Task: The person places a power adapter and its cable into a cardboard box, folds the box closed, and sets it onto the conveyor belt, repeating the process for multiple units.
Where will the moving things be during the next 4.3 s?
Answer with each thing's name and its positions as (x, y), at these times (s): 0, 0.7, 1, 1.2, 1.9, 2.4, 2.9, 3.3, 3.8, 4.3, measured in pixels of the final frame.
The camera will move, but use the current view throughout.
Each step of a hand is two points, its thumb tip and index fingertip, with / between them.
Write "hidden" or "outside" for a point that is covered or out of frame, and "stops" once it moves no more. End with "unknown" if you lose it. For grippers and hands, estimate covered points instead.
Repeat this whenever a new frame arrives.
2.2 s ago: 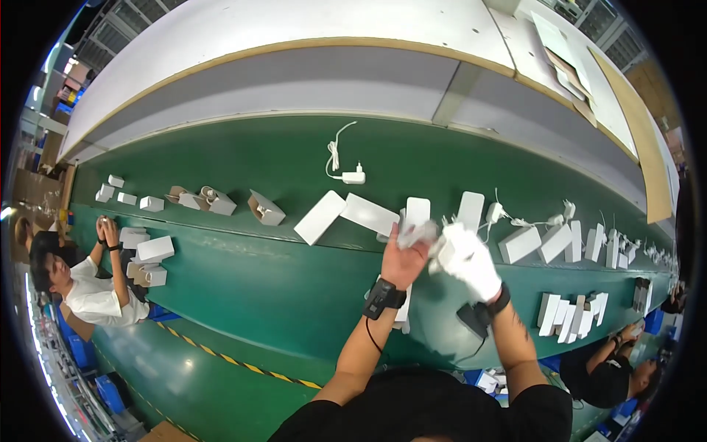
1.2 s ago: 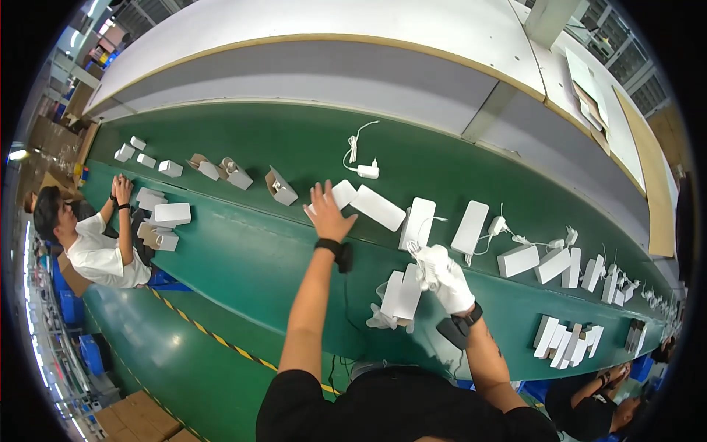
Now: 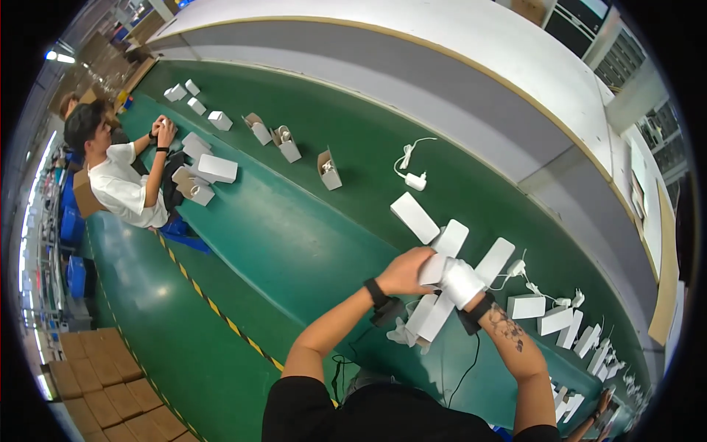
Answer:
white cardboard box: (433, 270) (332, 195) stops
white cardboard box: (414, 218) (414, 218) (414, 218) (414, 218) (414, 218) (353, 230) (389, 250) (412, 275) (351, 192) (385, 181)
white power adapter with cable: (444, 274) (331, 192) stops
white power adapter with cable: (414, 181) (404, 191) (457, 267) (457, 269) (411, 266) (447, 290) (450, 245) (448, 262) (355, 187) (388, 177)
white power adapter with cable: (516, 267) (516, 267) (516, 267) (516, 267) (516, 267) (516, 267) (516, 267) (516, 267) (460, 235) (482, 284)
left hand: (420, 290)/(423, 253) (360, 231)/(339, 218) (402, 229)/(417, 231) (414, 244)/(424, 258) (394, 246)/(421, 244) (345, 227)/(361, 207) (386, 268)/(405, 237) (409, 297)/(417, 265) (350, 203)/(335, 179) (440, 266)/(455, 279)
right hand: (426, 277)/(428, 266) (406, 200)/(410, 192) (455, 269)/(456, 256) (468, 268)/(468, 252) (405, 279)/(407, 267) (447, 294)/(416, 294) (433, 257)/(411, 257) (422, 286)/(425, 278) (451, 234)/(464, 231) (500, 281)/(495, 263)

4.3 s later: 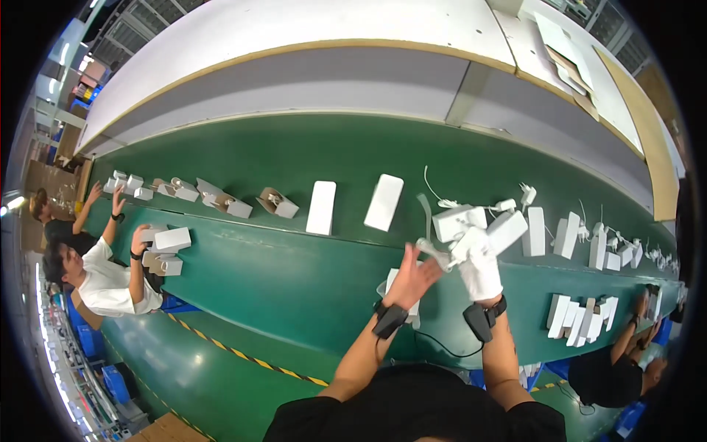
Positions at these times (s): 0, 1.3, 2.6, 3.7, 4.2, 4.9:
white cardboard box: (321, 208) (372, 265) (249, 206) stops
white cardboard box: (383, 202) (383, 202) (383, 202) (383, 202) (383, 202) (340, 206)
white power adapter with cable: (464, 248) (408, 276) (249, 195) stops
white power adapter with cable: (505, 204) (505, 204) (491, 209) (479, 255) (390, 272) (435, 254)
left hand: (409, 246)/(433, 251) (372, 284)/(387, 246) (309, 224)/(265, 213) (425, 236)/(445, 238) (391, 226)/(398, 208) (346, 232)/(340, 197)
right hand: (477, 244)/(468, 222) (421, 267)/(390, 276) (493, 213)/(498, 207) (507, 244)/(486, 221) (401, 284)/(400, 257) (439, 265)/(429, 247)

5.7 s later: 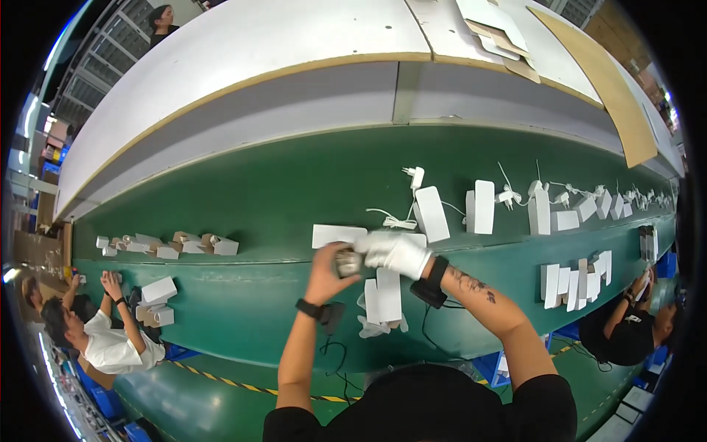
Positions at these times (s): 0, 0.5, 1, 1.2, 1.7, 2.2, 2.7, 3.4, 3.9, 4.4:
white cardboard box: (347, 263) (256, 251) stops
white cardboard box: (338, 236) (338, 236) (338, 236) (338, 236) (338, 236) (305, 240) (395, 292) (388, 272) (306, 236) (250, 245)
white cardboard box: (481, 207) (481, 207) (481, 207) (481, 207) (481, 207) (481, 207) (481, 207) (481, 207) (481, 207) (485, 234)
white power adapter with cable: (350, 263) (255, 248) stops
white power adapter with cable: (416, 177) (415, 185) (414, 237) (426, 272) (405, 279) (441, 291) (405, 295) (392, 273) (308, 233) (248, 241)
left hand: (355, 276)/(343, 245) (292, 267)/(251, 254) (383, 247)/(409, 244) (394, 236)/(416, 234) (393, 256)/(406, 241) (315, 259)/(313, 226) (390, 302)/(394, 263) (397, 292)/(388, 253) (328, 255)/(303, 222) (287, 251)/(258, 240)
right hand: (373, 252)/(372, 248) (414, 183)/(426, 185) (426, 232)/(419, 219) (435, 261)/(435, 243) (396, 275)/(400, 259) (438, 272)/(413, 271) (395, 293)/(396, 279) (386, 279)/(382, 277) (430, 239)/(437, 232) (465, 220)/(473, 225)

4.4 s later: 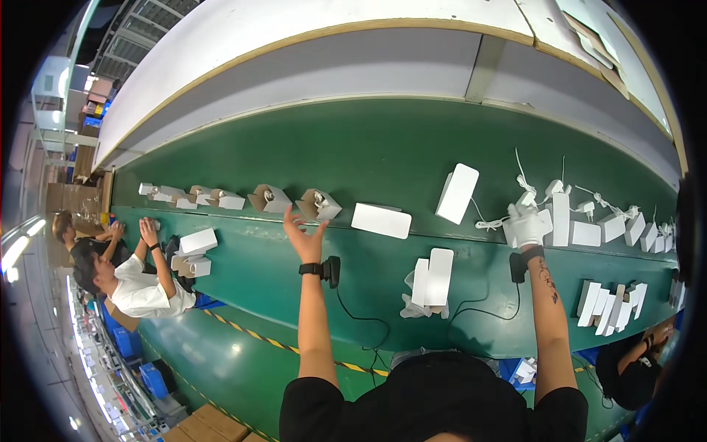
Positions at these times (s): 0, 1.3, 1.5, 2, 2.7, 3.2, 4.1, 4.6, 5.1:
white cardboard box: (381, 221) (381, 221) (381, 221) (380, 224) (453, 272) (363, 220) (298, 210) stops
white cardboard box: (457, 193) (457, 193) (457, 193) (457, 193) (457, 193) (457, 193) (457, 193) (457, 193) (428, 231)
white cardboard box: (528, 229) (521, 254) stops
white power adapter with cable: (526, 200) (456, 284) (437, 269) (493, 291) (483, 291) (375, 217) (356, 213) stops
white power adapter with cable: (555, 188) (555, 188) (555, 188) (555, 188) (555, 188) (508, 173) (487, 247) (491, 236) (499, 270)
left hand: (324, 221)/(294, 208) (446, 237)/(456, 216) (435, 245)/(433, 212) (384, 244)/(379, 205) (445, 290)/(452, 243) (378, 232)/(359, 208) (441, 206)/(460, 196) (406, 195)/(378, 178) (411, 243)/(419, 204)
right hand: (507, 208)/(514, 215) (444, 282)/(447, 259) (434, 268)/(434, 254) (467, 286)/(484, 257) (456, 276)/(458, 270) (484, 172)/(492, 176) (485, 245)/(476, 228) (481, 231)/(473, 227) (486, 252)/(463, 255)

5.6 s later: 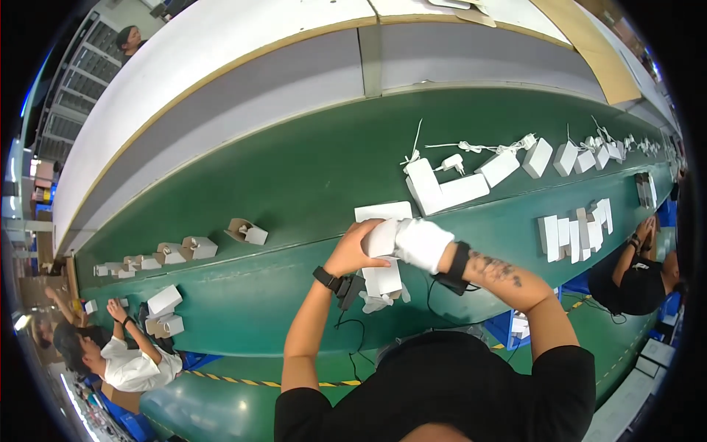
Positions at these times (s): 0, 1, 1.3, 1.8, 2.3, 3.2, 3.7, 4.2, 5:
white cardboard box: (381, 240) (267, 212) stops
white cardboard box: (382, 212) (382, 212) (382, 212) (382, 212) (343, 222) (350, 221) (242, 239) stops
white cardboard box: (464, 190) (464, 190) (464, 190) (464, 190) (464, 190) (464, 190) (464, 190) (422, 224) (435, 241)
white power adapter with cable: (397, 236) (265, 208) stops
white power adapter with cable: (452, 162) (465, 151) (447, 226) (410, 244) (425, 260) (346, 229) (276, 224) stops
white power adapter with cable: hidden hidden hidden hidden hidden hidden (469, 155) (479, 163) (487, 249)
left hand: (384, 266)/(382, 225) (357, 240)/(358, 227) (413, 209)/(432, 205) (403, 227)/(411, 216) (351, 241)/(338, 211) (359, 246)/(343, 217) (282, 247)/(245, 243) (435, 249)/(439, 211) (413, 214)/(423, 209)
right hand: (396, 246)/(394, 237) (470, 153)/(464, 145) (448, 241)/(445, 221) (406, 266)/(406, 247) (436, 262)/(419, 248) (410, 210)/(407, 202) (463, 166)/(460, 163) (471, 192)/(466, 182) (479, 213)/(464, 217)

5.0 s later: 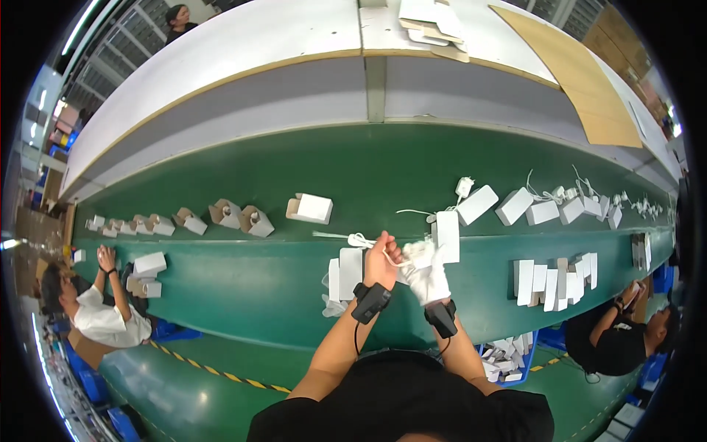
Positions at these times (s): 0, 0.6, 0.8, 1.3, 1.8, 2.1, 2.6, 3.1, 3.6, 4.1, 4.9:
white cardboard box: (310, 208) (310, 208) (310, 208) (309, 178) (333, 236) (343, 241) (344, 207) (282, 189) stops
white cardboard box: (446, 236) (446, 236) (446, 236) (446, 236) (446, 236) (446, 236) (446, 236) (446, 236) (446, 236) (446, 236) (399, 259)
white power adapter with cable: (415, 254) (338, 247) (346, 208) (359, 183) (347, 233) (346, 234) (343, 202) (279, 182) (279, 182) (279, 182) hidden
white power adapter with cable: (464, 187) (464, 187) (464, 187) (464, 187) (464, 187) (464, 187) (464, 187) (437, 194) (428, 232) (430, 248) (493, 287)
left hand: (378, 231)/(389, 228) (337, 227)/(361, 221) (313, 213)/(311, 223) (309, 214)/(306, 196) (339, 261)/(346, 232) (356, 272)/(356, 237) (353, 243)/(348, 217) (306, 224)/(272, 205) (383, 217)/(407, 215) (402, 233)/(402, 221) (410, 282)/(411, 240)
right hand: (439, 238)/(424, 239) (354, 255)/(360, 232) (370, 236)/(372, 216) (404, 249)/(402, 231) (375, 256)/(369, 238) (374, 256)/(370, 247) (381, 226)/(386, 224) (438, 189)/(440, 190) (444, 229)/(436, 212) (434, 257)/(430, 248) (519, 283)/(484, 277)

